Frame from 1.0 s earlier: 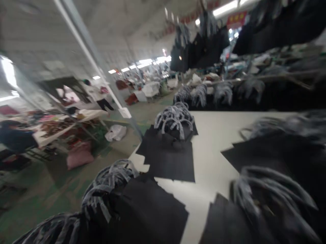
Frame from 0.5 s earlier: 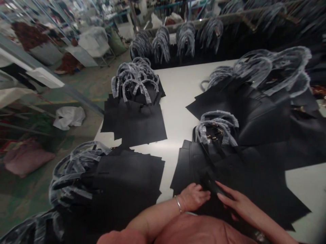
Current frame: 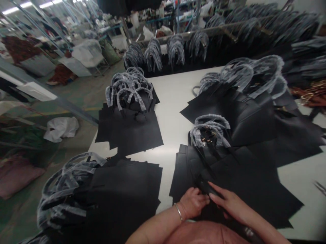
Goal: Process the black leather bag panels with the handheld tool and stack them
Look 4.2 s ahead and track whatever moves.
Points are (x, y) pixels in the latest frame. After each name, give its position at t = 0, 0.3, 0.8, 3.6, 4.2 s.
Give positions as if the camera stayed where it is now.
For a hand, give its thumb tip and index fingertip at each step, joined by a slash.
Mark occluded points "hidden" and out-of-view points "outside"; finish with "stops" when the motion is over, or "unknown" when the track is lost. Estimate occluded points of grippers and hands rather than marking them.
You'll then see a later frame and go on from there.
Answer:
black handheld nozzle tool with hose: (207, 189) (217, 186) (232, 191) (289, 222) (256, 188)
left hand: (204, 205)/(209, 203) (206, 202)/(210, 199) (208, 179)/(205, 169) (230, 198)/(233, 189) (232, 201)/(233, 191)
right hand: (210, 192)/(207, 182) (219, 191)/(216, 178) (233, 201)/(232, 183) (299, 234)/(286, 216) (256, 188)/(252, 178)

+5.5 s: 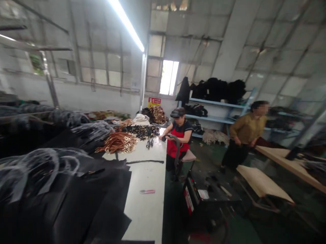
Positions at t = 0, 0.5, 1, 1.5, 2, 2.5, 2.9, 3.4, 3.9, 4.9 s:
black leather bag panel with gold clasp: (87, 220) outside outside outside outside outside outside outside outside outside

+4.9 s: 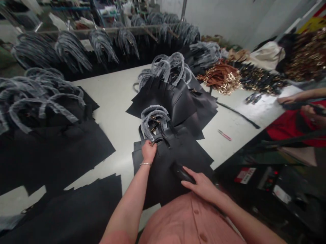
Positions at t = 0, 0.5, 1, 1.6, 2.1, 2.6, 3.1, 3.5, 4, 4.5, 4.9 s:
black handheld nozzle tool with hose: (184, 176) hidden hidden (189, 140) (189, 141) (194, 137) (198, 147) (197, 147) (197, 145) (192, 140) (190, 136)
black leather bag panel with gold clasp: (168, 169) (174, 164) (40, 165) stops
black leather bag panel with wrapped handle: hidden hidden (174, 167) (174, 167) (174, 167) (174, 167) (173, 165) (173, 164) (174, 162) (171, 159) (171, 159)
left hand: (155, 144)/(153, 145) (134, 143)/(133, 140) (116, 137)/(113, 131) (177, 163)/(176, 151) (177, 163)/(176, 151) (175, 156)/(176, 149) (180, 136)/(180, 137) (180, 134)/(180, 137) (178, 142)/(180, 142) (178, 154)/(179, 148) (178, 154)/(179, 149)

